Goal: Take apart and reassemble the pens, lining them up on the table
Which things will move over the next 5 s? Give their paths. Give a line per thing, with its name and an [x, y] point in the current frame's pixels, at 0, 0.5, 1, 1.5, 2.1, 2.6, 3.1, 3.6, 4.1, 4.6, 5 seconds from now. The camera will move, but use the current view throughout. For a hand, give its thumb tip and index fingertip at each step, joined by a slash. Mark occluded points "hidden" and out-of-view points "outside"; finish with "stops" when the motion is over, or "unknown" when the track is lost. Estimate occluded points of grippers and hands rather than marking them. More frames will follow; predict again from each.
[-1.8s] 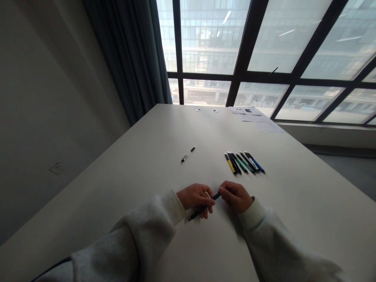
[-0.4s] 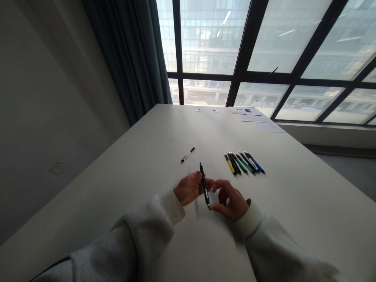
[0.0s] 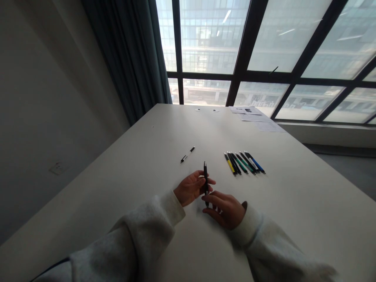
black pen: [206, 184] [208, 187] [208, 188] [208, 186] [208, 185] [217, 175] [225, 165] stops
left hand: [206, 180]/[208, 177] [209, 188]/[210, 181] [210, 187]/[210, 182] [211, 187]/[210, 182] [210, 186]/[209, 181] [204, 175]/[201, 173] [187, 164]/[187, 157] [185, 163]/[186, 162] stops
right hand: [207, 211]/[203, 202] [209, 212]/[202, 208] [209, 213]/[202, 210] [210, 211]/[204, 211] [211, 211]/[204, 211] [219, 192]/[215, 192] [229, 176]/[230, 173] [229, 171]/[233, 177] [232, 174]/[234, 173] [236, 175]/[236, 176] [230, 173]/[231, 171]

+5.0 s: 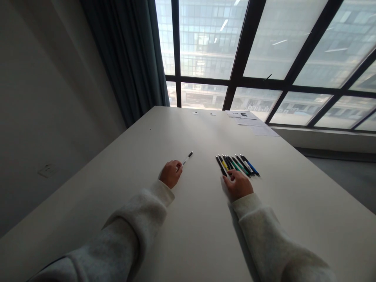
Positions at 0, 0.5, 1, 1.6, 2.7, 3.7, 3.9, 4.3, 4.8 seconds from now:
white pen with black grip: [186, 161] [187, 161] [208, 176] [208, 174] stops
left hand: [181, 167]/[182, 167] [183, 166]/[182, 165] [196, 174]/[191, 172] [191, 173]/[191, 170] [192, 170]/[190, 174] [192, 171]/[191, 171] stops
right hand: [225, 176]/[227, 174] [224, 173]/[229, 179] [222, 175]/[222, 176] [226, 178]/[224, 173] [226, 174]/[225, 183] [225, 175]/[225, 180] [225, 175]/[225, 180] [225, 176]/[224, 176] [224, 177]/[223, 175]

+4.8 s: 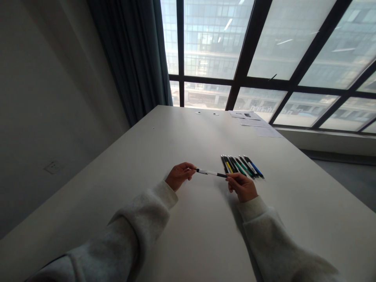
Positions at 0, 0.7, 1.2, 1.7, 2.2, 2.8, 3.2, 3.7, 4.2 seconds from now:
white pen with black grip: [212, 173] [212, 173] [211, 174] [212, 177] [206, 185] stops
left hand: [196, 171]/[195, 169] [196, 172]/[196, 168] [197, 173]/[195, 169] [203, 179]/[205, 170] [211, 188]/[210, 185] [210, 190]/[208, 189] [210, 189]/[208, 187] [210, 189]/[212, 184] [209, 188]/[208, 186]
right hand: [228, 178]/[227, 176] [227, 179]/[228, 176] [226, 180]/[227, 176] [226, 180]/[225, 178] [220, 182]/[220, 192] [218, 185]/[218, 193] [218, 186]/[219, 192] [219, 184]/[219, 194] [217, 187]/[216, 182]

